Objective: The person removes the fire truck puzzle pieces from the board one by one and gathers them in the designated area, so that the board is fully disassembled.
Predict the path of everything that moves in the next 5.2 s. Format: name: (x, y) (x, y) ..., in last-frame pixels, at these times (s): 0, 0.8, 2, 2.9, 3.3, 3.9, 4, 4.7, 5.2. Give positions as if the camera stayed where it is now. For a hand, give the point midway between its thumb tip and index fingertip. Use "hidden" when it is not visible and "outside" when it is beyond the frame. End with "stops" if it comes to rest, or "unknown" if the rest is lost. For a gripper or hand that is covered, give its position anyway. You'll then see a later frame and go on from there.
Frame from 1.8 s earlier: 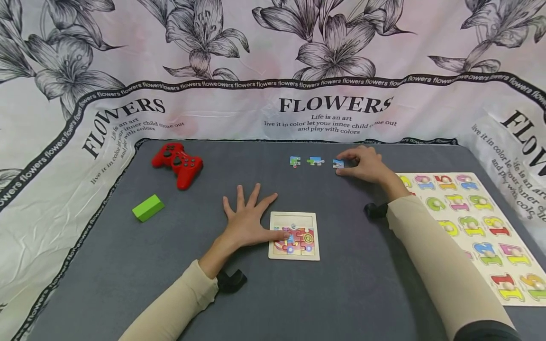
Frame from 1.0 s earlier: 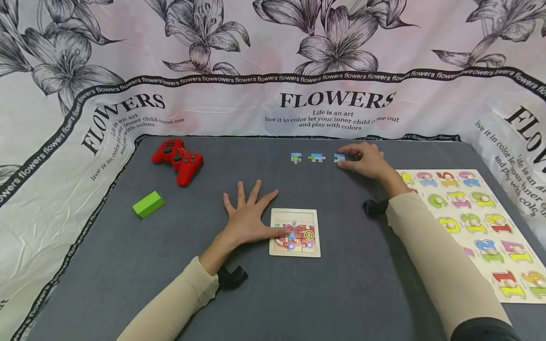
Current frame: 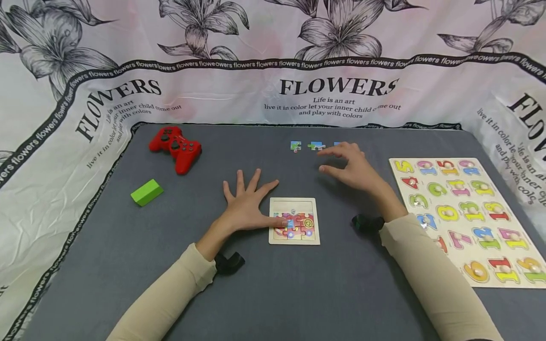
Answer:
right hand: (323, 163) (309, 200) (298, 210) (291, 220) (290, 218) (290, 217) (290, 217) (288, 218) (288, 213)

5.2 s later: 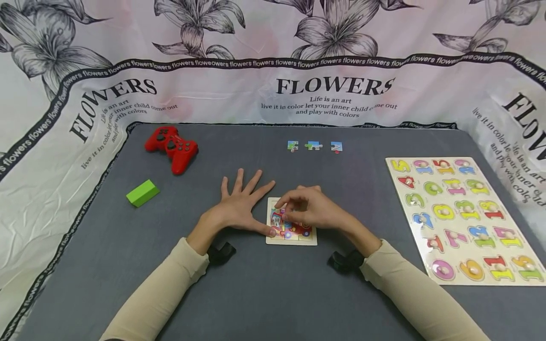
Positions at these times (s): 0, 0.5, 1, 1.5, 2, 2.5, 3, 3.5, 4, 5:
red truck cab puzzle piece: (278, 217) (287, 202) (294, 183) (298, 171) (296, 165) (295, 165) (294, 165) (293, 164) stops
right hand: (285, 213) (293, 199) (300, 180) (303, 167) (300, 160) (300, 164) (302, 165) (300, 162) (299, 161) (309, 168)

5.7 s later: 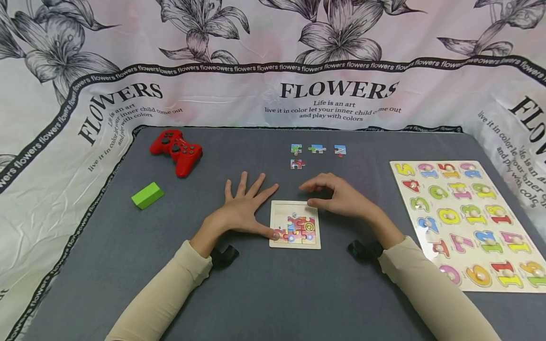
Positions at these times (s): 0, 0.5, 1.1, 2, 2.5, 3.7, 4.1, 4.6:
right hand: (308, 197) (303, 214) (301, 223) stops

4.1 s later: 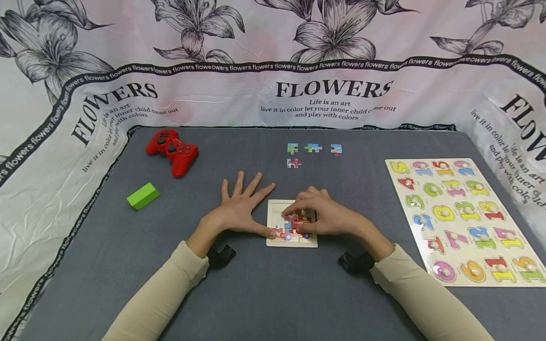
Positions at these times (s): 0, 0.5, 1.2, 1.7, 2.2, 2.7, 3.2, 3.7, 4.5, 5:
red and blue puzzle piece: (291, 223) (291, 223) (292, 215) (299, 208) (309, 193) (314, 179) (315, 169) (314, 166) stops
right hand: (293, 222) (294, 222) (296, 215) (301, 207) (311, 193) (317, 177) (317, 168) stops

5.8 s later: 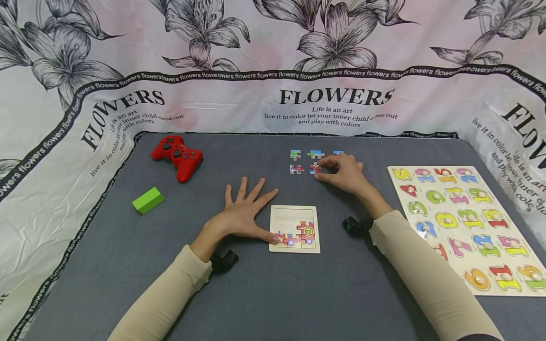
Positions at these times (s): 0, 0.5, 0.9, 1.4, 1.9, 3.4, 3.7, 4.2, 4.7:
right hand: (320, 170) (321, 170) (323, 173) (321, 183) (313, 201) (309, 231) stops

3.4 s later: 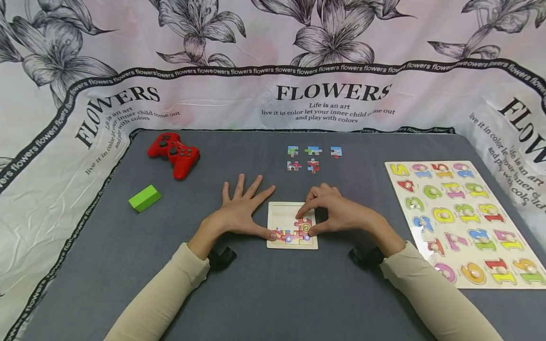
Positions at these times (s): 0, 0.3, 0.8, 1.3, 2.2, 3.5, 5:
red puzzle piece with yellow hose: (305, 226) (305, 225) (304, 225) (305, 224) (315, 198) (331, 177) (334, 168)
right hand: (306, 227) (307, 227) (307, 227) (306, 225) (318, 199) (333, 177) (340, 167)

